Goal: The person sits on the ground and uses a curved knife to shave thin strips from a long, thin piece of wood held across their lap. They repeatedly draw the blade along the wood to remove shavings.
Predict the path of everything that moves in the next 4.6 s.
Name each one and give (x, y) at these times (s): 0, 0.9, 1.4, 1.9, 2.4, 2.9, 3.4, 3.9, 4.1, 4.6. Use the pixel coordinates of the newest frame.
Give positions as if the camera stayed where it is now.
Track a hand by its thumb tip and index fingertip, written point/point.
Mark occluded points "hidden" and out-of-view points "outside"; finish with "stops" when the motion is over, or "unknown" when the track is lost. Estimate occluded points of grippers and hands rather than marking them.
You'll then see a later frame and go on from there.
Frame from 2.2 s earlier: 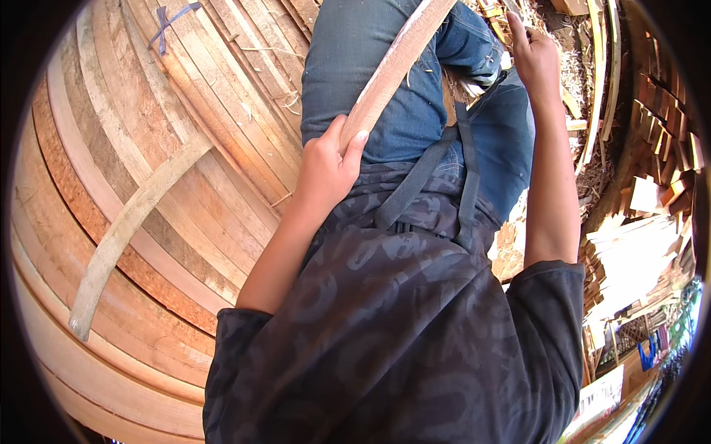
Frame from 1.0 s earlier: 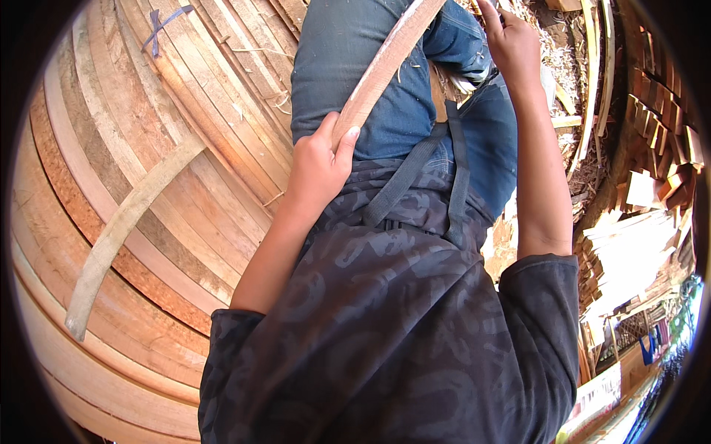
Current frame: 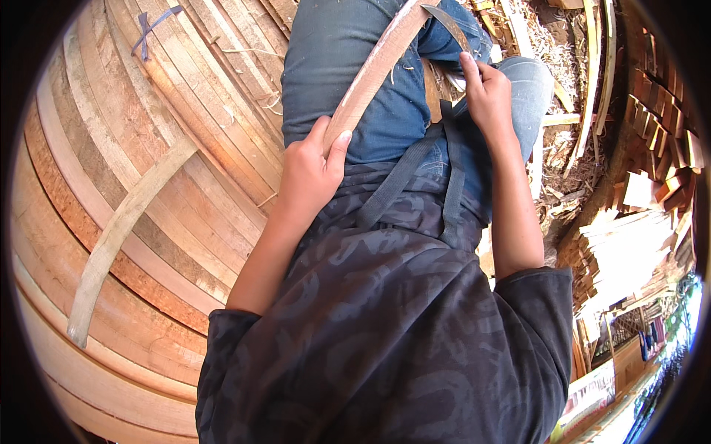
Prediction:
long thin wooden slat: (372, 74) (366, 74) (368, 69) (382, 68) (383, 63) (392, 66) (396, 56) (392, 67) (393, 77) (386, 79)
curved knife: (459, 37) (411, 50) (454, 7) (465, 23) (468, 13) (534, 25) outside (442, 47) (460, 75) (454, 83)
left hand: (347, 132)/(335, 133) (336, 132)/(325, 123) (338, 131)/(331, 125) (337, 138)/(330, 122) (340, 133)/(333, 123) (339, 139)/(331, 117) (337, 139)/(330, 114) (339, 144)/(329, 114) (344, 144)/(327, 112) (345, 139)/(324, 109)
right hand: (459, 55)/(467, 78) (407, 69)/(427, 75) (452, 23)/(489, 54) (466, 47)/(506, 81) (465, 31)/(507, 66) (530, 46)/(550, 90) outside/(561, 31) (440, 68)/(485, 97) (458, 93)/(495, 126) (453, 100)/(490, 129)

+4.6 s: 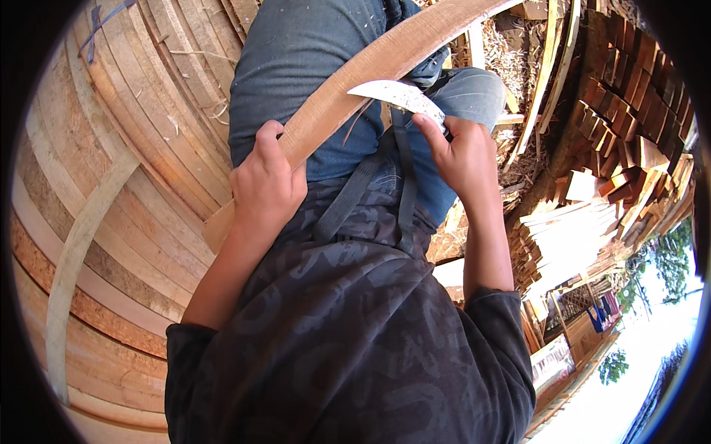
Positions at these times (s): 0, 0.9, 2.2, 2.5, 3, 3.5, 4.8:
long thin wooden slat: (344, 91) (347, 84) (366, 79) (348, 88) (342, 82) stops
curved knife: (413, 99) (452, 62) (290, 71) (485, 56) (417, 74) (534, 68) (455, 41)
left hand: (297, 154)/(278, 122) (297, 155)/(277, 121) (310, 148)/(289, 117) (299, 140)/(280, 115) (304, 133)/(279, 114) (299, 129)/(278, 117) (306, 129)/(279, 115)
right hand: (413, 118)/(445, 144) (451, 82)/(467, 114) (274, 134)/(289, 148) (466, 91)/(467, 120) (418, 96)/(442, 121) (527, 85)/(521, 122) (467, 70)/(478, 100)

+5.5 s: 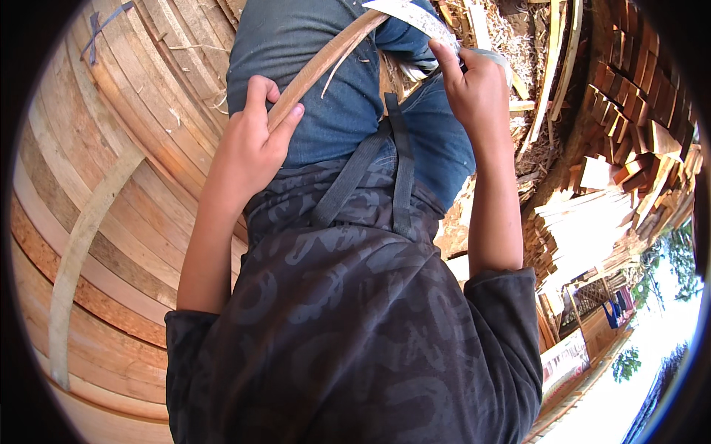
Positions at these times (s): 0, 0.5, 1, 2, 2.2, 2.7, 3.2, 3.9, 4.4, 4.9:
curved knife: (428, 22) (525, 9) (454, 3) outside outside (454, 2) outside outside (387, 30) (384, 15)
left hand: (296, 104)/(273, 101) (298, 102)/(275, 103) (295, 100)/(273, 102) (301, 102)/(276, 103) (300, 102)/(275, 104) (302, 101)/(278, 103) (302, 97)/(277, 101) (306, 101)/(280, 105) (297, 97)/(275, 105) (296, 91)/(286, 108)
right hand: (429, 43)/(456, 74) (519, 22)/(526, 64) (445, 13)/(469, 46) (487, 7)/(501, 44) (461, 11)/(487, 53) (450, 18)/(481, 52) (499, 1)/(517, 38) (515, 0)/(526, 32) (384, 50)/(425, 76) (381, 34)/(419, 57)

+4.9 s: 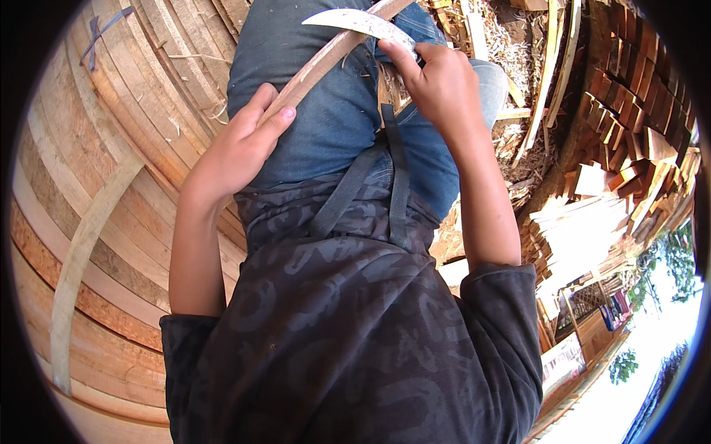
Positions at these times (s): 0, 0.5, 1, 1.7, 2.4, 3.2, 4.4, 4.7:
long thin wooden slat: (323, 61) (328, 65) (326, 64) (327, 59) (333, 54) (329, 61) (343, 65) (337, 73)
curved knife: (382, 29) (441, 8) (390, 36) (389, 19) outside (375, 24) (413, 56) (406, 59)
left hand: (294, 106)/(284, 122) (296, 112)/(280, 126) (293, 109)/(274, 124) (293, 106)/(278, 123) (299, 103)/(284, 123) (297, 108)/(275, 126) (319, 118)/(281, 110) (321, 123)/(279, 111)
right hand: (379, 49)/(416, 71) (440, 22)/(463, 55) (390, 56)/(426, 84) (387, 37)/(429, 65) (445, 1)/(468, 32) (377, 41)/(421, 59) (409, 76)/(434, 104) (404, 79)/(441, 97)

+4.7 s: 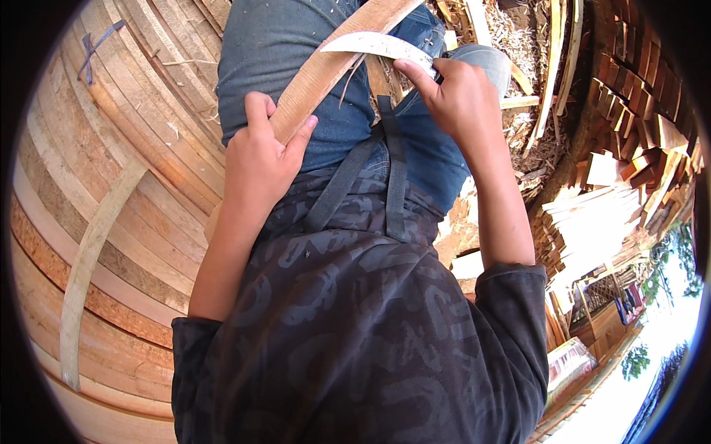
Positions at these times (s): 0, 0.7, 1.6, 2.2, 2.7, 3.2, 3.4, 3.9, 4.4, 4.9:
long thin wooden slat: (325, 67) (328, 61) (313, 60) (311, 60) (315, 54) (320, 55) (318, 56) (325, 56) (329, 57) (323, 54)
curved knife: (397, 48) (542, 43) (389, 24) (478, 3) outside outside (390, 6) outside outside (434, 5)
left hand: (312, 118)/(271, 108) (304, 117)/(268, 110) (295, 102)/(267, 115) (295, 101)/(269, 120) (297, 94)/(273, 112) (303, 93)/(275, 111) (299, 96)/(272, 113) (307, 96)/(277, 112) (309, 94)/(275, 111) (297, 94)/(272, 115)
right hand: (395, 68)/(437, 85) (542, 60)/(544, 87) (397, 53)/(428, 74) (473, 18)/(493, 44) (415, 10)/(457, 28) outside/(487, 21) (398, 25)/(445, 41) outside/(478, 22) outside/(535, 13) (431, 21)/(445, 48)

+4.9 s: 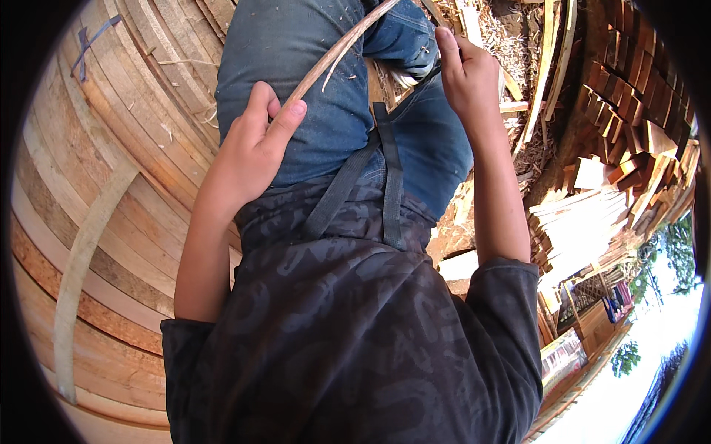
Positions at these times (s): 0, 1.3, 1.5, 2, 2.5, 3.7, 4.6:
long thin wooden slat: (327, 60) (310, 60) (311, 60) (312, 58) (316, 59) (342, 34) (332, 35)
curved knife: (437, 14) (360, 20) (365, 19) (368, 16) (379, 13) (397, 29) (374, 16)
left hand: (299, 100)/(272, 120) (284, 100)/(286, 113) (287, 101)/(286, 116) (290, 100)/(285, 120) (295, 95)/(288, 117) (300, 97)/(283, 116) (278, 88)/(295, 81)
right hand: (434, 31)/(445, 57) (365, 38)/(404, 59) (368, 37)/(409, 58) (371, 34)/(409, 56) (376, 31)/(414, 49) (397, 50)/(402, 72) (373, 29)/(403, 51)

